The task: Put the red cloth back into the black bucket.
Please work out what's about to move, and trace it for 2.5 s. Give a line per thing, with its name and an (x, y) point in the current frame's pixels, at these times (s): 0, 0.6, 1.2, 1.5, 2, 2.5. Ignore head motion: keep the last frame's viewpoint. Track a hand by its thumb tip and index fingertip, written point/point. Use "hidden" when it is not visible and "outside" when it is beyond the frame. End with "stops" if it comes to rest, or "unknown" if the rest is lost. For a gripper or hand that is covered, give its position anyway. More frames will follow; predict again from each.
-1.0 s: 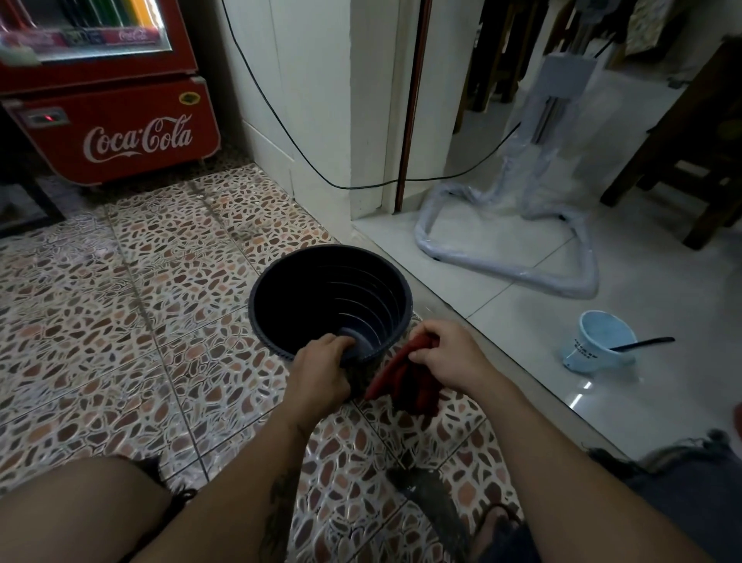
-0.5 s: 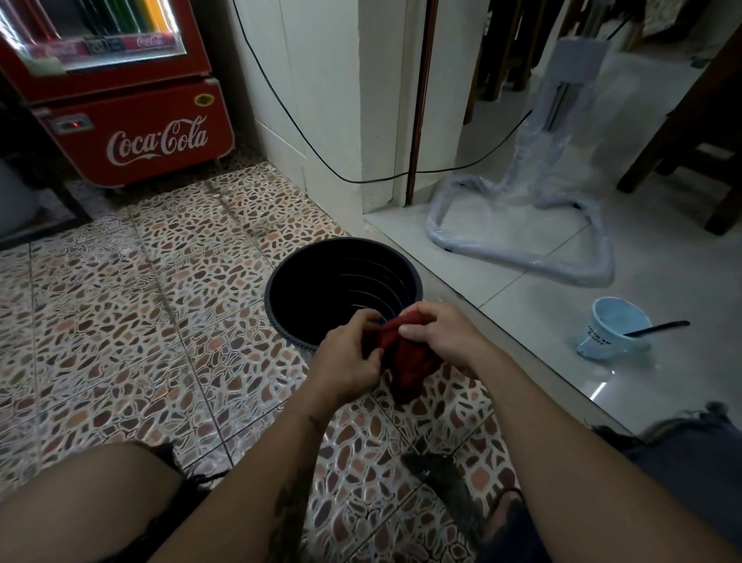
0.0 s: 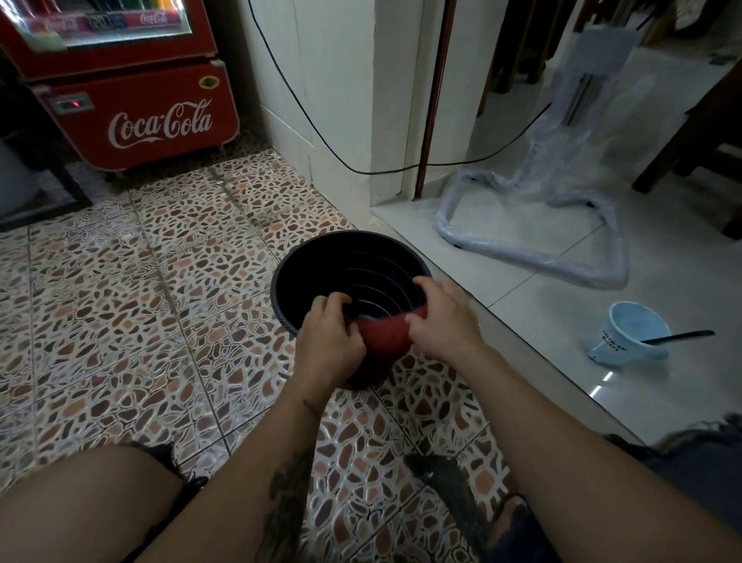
red cloth: (381, 344) (380, 356) (384, 341) (395, 344) (390, 336) (385, 360)
left hand: (355, 325)/(352, 303) (356, 353)/(354, 329) (357, 366)/(358, 322) (369, 374)/(368, 339) (353, 322)/(362, 315) (365, 354)/(368, 341)
right hand: (406, 318)/(411, 283) (394, 338)/(388, 333) (412, 357)/(402, 320) (412, 338)/(402, 324) (407, 285)/(409, 278) (398, 346)/(389, 329)

